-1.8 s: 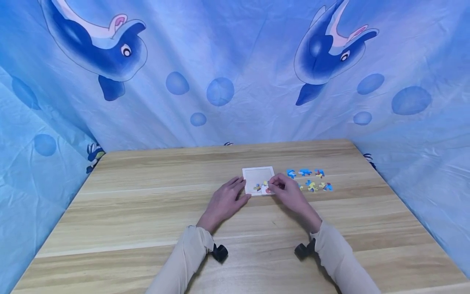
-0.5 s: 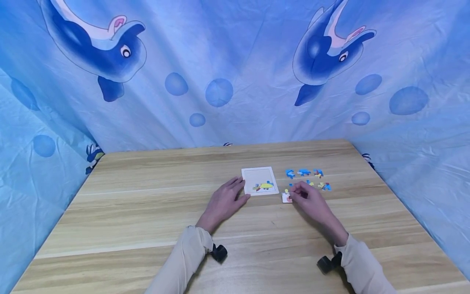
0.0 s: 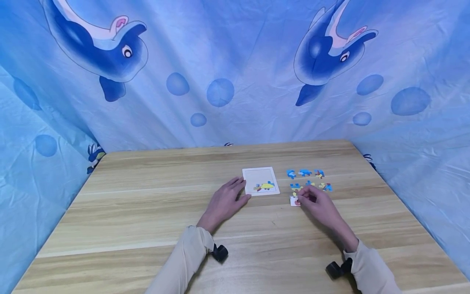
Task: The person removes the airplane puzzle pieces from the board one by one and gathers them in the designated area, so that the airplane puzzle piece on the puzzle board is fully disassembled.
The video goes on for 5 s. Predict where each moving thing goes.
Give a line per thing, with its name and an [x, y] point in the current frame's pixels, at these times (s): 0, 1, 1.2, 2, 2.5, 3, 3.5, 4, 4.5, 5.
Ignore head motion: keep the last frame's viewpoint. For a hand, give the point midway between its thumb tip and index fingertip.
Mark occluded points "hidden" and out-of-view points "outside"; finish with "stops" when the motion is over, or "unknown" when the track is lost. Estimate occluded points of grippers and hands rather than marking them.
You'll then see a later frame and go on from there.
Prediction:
right hand: [296, 199] [304, 203] [304, 203] [304, 203] [304, 200] [295, 196] [280, 194] [268, 192] [262, 191] [257, 190]

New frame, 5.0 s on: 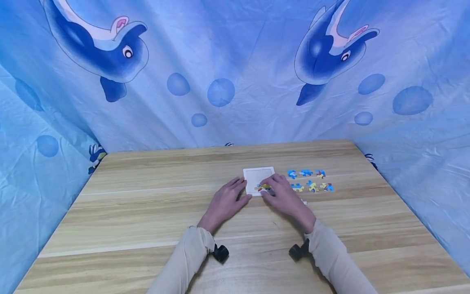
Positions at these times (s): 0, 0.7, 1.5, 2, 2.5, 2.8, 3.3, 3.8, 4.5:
yellow, red and white puzzle piece: [261, 188] [260, 188] [260, 188] [260, 187] [260, 187] [259, 188] [260, 187] [267, 188] [283, 192]
right hand: [257, 190] [256, 189] [256, 189] [256, 188] [257, 188] [257, 188] [256, 188] [264, 190] [279, 194]

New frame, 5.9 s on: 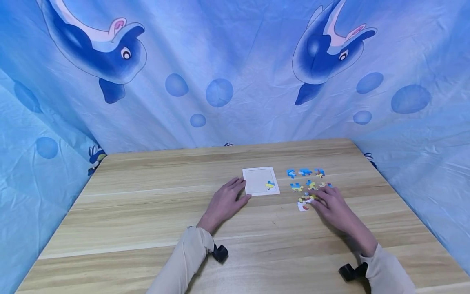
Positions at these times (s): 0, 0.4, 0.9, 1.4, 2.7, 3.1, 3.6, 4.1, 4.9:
yellow, red and white puzzle piece: [308, 198] [317, 201] stops
right hand: [308, 199] [315, 202] [316, 203] [317, 205] [317, 204] [317, 204] [317, 201] [305, 195] [284, 190]

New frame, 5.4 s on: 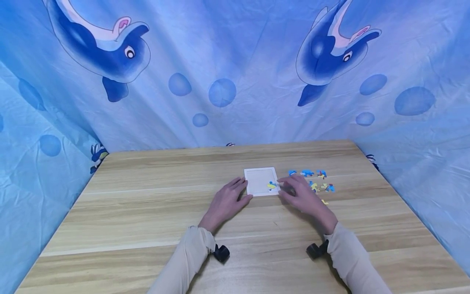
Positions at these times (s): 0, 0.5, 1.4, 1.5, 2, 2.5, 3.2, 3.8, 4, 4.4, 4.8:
yellow and blue puzzle piece: [272, 186] [272, 186] [273, 187] [273, 187] [272, 186] [272, 187] [271, 186] [282, 187] [286, 188] [293, 191] [300, 192]
right hand: [275, 189] [269, 188] [267, 188] [267, 188] [267, 186] [266, 186] [266, 186] [278, 189] [282, 189] [289, 191] [297, 192]

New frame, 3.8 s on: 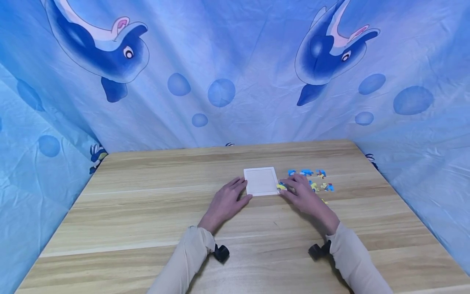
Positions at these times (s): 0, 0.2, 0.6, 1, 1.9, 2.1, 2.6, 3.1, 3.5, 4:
yellow and blue puzzle piece: [281, 187] [285, 188] [292, 190] [299, 191] [321, 196] [325, 197] [333, 200] stops
right hand: [277, 188] [281, 189] [288, 191] [297, 192] [320, 197] [324, 198] [331, 200] stops

